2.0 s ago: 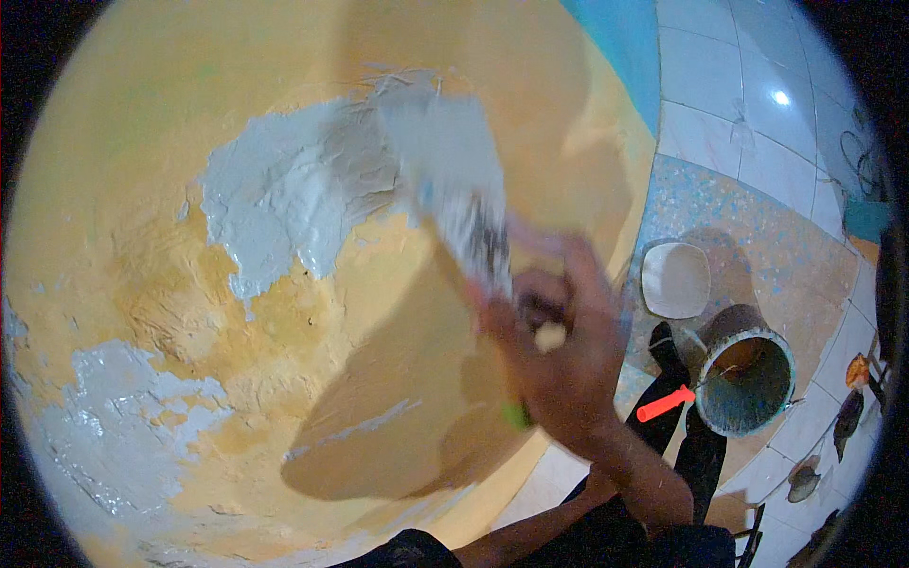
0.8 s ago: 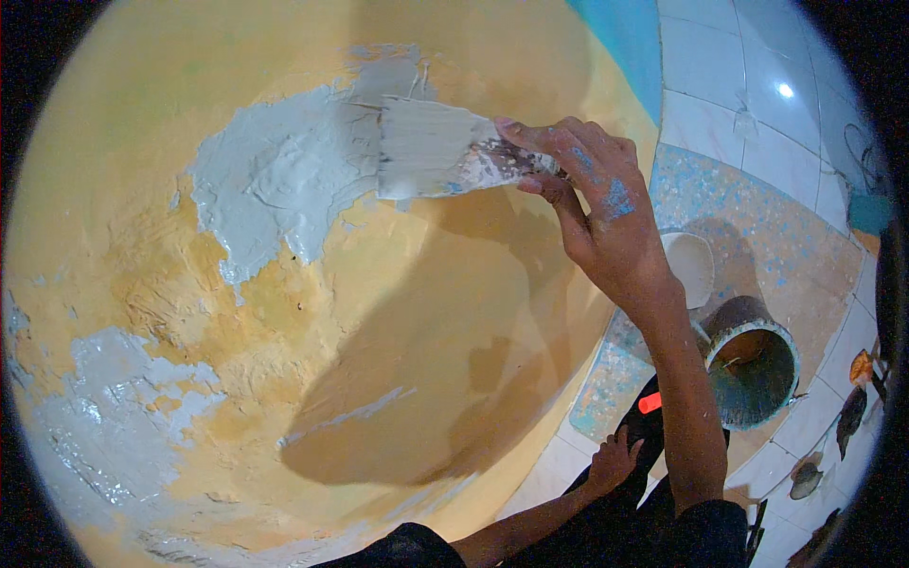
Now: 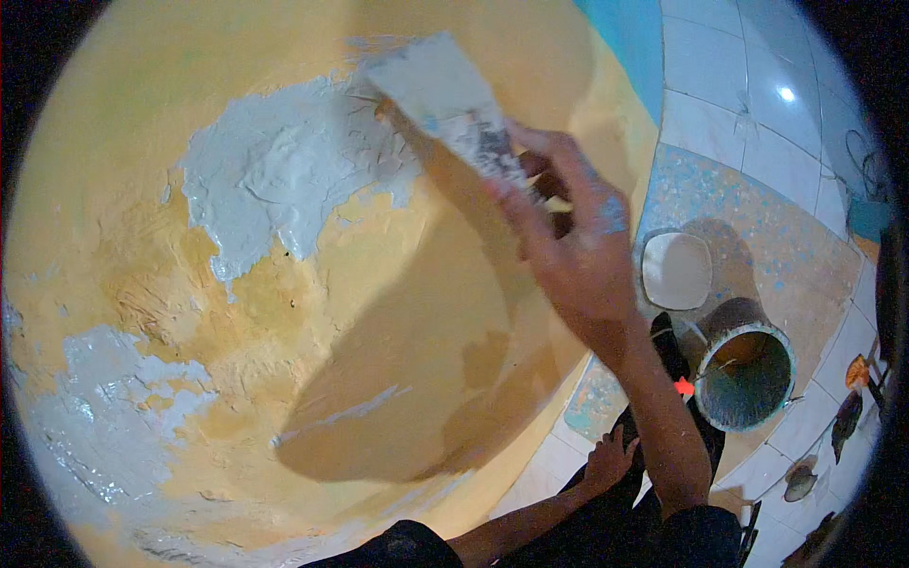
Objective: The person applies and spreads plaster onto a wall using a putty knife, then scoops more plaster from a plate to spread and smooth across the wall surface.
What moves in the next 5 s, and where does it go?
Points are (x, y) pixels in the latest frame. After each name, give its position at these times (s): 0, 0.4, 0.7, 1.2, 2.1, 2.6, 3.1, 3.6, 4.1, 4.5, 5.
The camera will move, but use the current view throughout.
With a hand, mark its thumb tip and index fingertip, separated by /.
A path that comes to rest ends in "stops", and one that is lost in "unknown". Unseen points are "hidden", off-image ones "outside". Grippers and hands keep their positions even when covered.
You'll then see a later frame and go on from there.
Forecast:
putty knife with green-tipped wooden handle: (489, 148) (475, 245) (425, 292) (430, 265) (495, 106) (516, 119) (392, 223) (409, 417) (286, 514) (290, 546) (234, 550)
left hand: (636, 442)/(618, 427) (636, 444)/(620, 428) (638, 437)/(623, 424) (636, 443)/(624, 424) (642, 450)/(630, 425) (640, 446)/(625, 435) (645, 438)/(625, 423) (655, 434)/(632, 420) (653, 449)/(631, 431) (641, 464)/(629, 443) (625, 467)/(624, 454)
right hand: (501, 200)/(508, 145) (456, 281)/(483, 234) (423, 333)/(448, 294) (419, 302)/(454, 274) (482, 166)/(507, 153) (486, 185)/(515, 166) (388, 291)/(424, 226) (406, 459)/(417, 395) (294, 538)/(290, 503) (284, 549)/(286, 523) (234, 562)/(241, 541)

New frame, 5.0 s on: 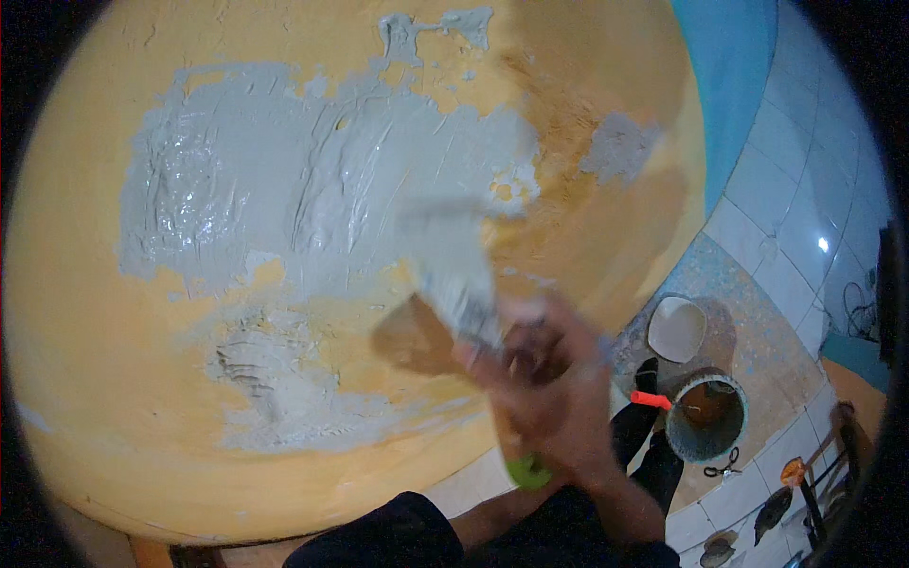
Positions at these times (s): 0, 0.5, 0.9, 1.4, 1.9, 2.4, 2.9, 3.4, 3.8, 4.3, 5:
putty knife with green-tipped wooden handle: (480, 327) (529, 235) (506, 254) (502, 207) (524, 197) (516, 195) (500, 169) (511, 260) (490, 249) (658, 313) (644, 189)
left hand: (598, 458)/(597, 449) (613, 438)/(607, 432) (615, 432)/(610, 425) (619, 428)/(616, 419) (623, 428)/(620, 419) (620, 431)/(619, 418) (620, 432)/(621, 424) (615, 439)/(611, 429) (610, 443)/(607, 435) (630, 445)/(628, 432) (628, 432)/(630, 420)
right hand: (473, 339)/(498, 316) (516, 275)/(543, 249) (484, 268)/(515, 238) (478, 232)/(512, 198) (522, 231)/(556, 197) (512, 219)/(545, 204) (479, 216)/(519, 190) (498, 293)/(529, 265) (483, 269)/(504, 250) (654, 327)/(657, 302) (637, 204)/(656, 180)

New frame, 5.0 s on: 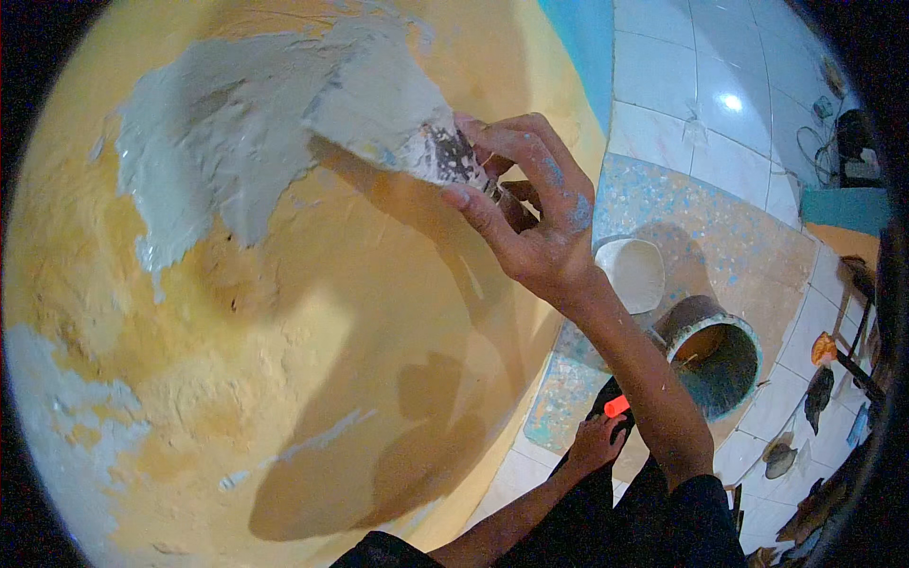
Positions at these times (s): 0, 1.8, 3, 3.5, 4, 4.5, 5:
putty knife with green-tipped wooden handle: (449, 153) (418, 153) (545, 154) (605, 178) (488, 64) (488, 62) (520, 46)
left hand: (623, 433)/(619, 418) (625, 427)/(623, 412) (622, 416)/(612, 407) (627, 413)/(616, 407) (633, 412)/(628, 401) stops
right hand: (452, 187)/(463, 121) (391, 212)/(430, 184) (558, 181)/(550, 147) (631, 168)/(629, 215) (524, 54)/(596, 89) (496, 70)/(594, 114) (613, 113)/(581, 81)

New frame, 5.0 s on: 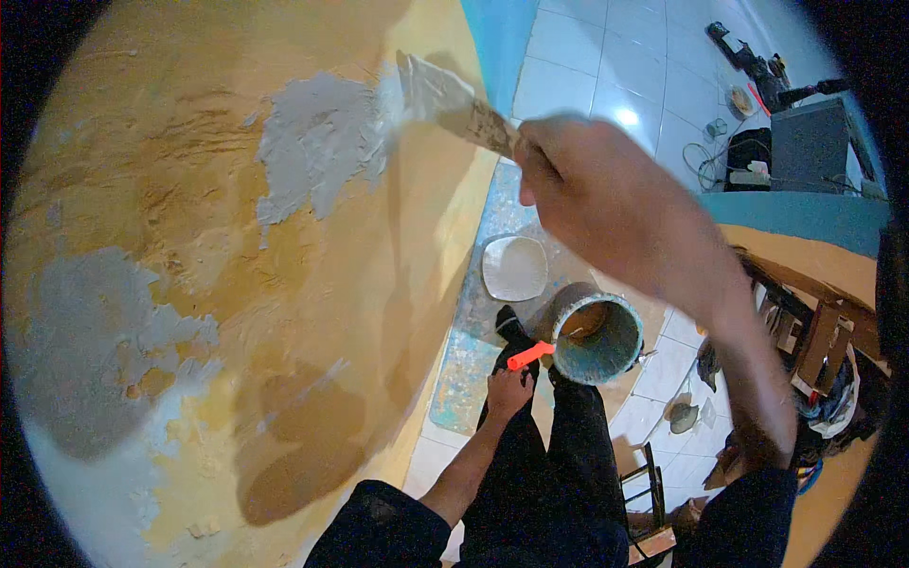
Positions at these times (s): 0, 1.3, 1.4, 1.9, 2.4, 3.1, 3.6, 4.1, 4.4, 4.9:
putty knife with green-tipped wooden handle: (489, 128) (382, 164) (407, 173) (428, 140) (446, 135) (352, 173) (334, 168) (360, 134) (359, 111) (394, 137)
right hand: (526, 169)/(512, 147) (432, 219)/(410, 161) (447, 216)/(421, 163) (471, 177)/(433, 127) (485, 166)/(446, 121) (453, 183)/(393, 163) (435, 199)/(374, 161) (463, 174)/(392, 127) (473, 176)/(411, 121) (458, 178)/(421, 137)

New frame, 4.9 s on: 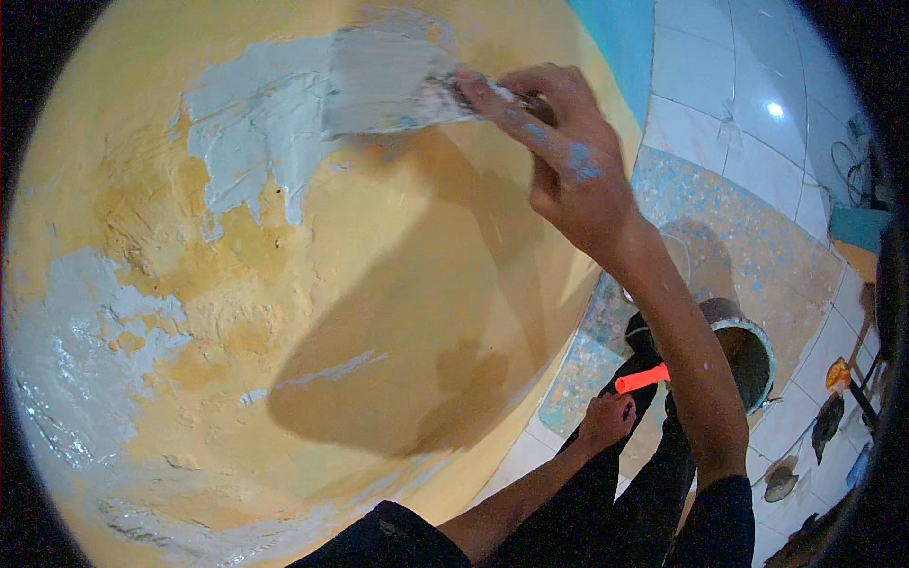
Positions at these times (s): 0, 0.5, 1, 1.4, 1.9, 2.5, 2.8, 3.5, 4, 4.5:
putty knife with green-tipped wooden handle: (446, 95) (433, 99) (422, 109) (481, 123) (488, 101) (439, 114) (473, 66) (423, 273) (468, 260) (481, 237)
right hand: (549, 146)/(469, 89) (544, 146)/(467, 94) (536, 158)/(463, 106) (549, 162)/(486, 110) (551, 169)/(495, 107) (471, 215)/(449, 125) (466, 207)/(464, 103) (428, 315)/(425, 231) (491, 301)/(467, 227) (495, 270)/(461, 210)

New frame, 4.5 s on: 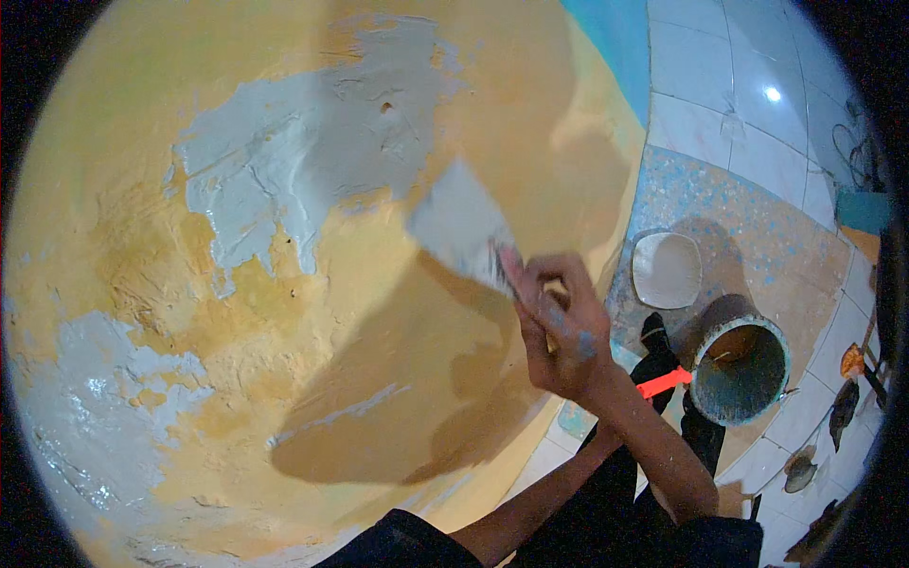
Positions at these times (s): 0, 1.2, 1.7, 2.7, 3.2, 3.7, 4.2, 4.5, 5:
putty knife with green-tipped wooden handle: (498, 264) (407, 152) (393, 180) (414, 222) (431, 217) (428, 224) (439, 250) (432, 148) (441, 143)
right hand: (514, 294)/(478, 239) (482, 224)/(438, 161) (478, 239)/(417, 186) (442, 295)/(417, 223) (459, 295)/(437, 230) (449, 290)/(429, 232) (441, 310)/(436, 251) (462, 255)/(439, 187) (467, 246)/(440, 178)

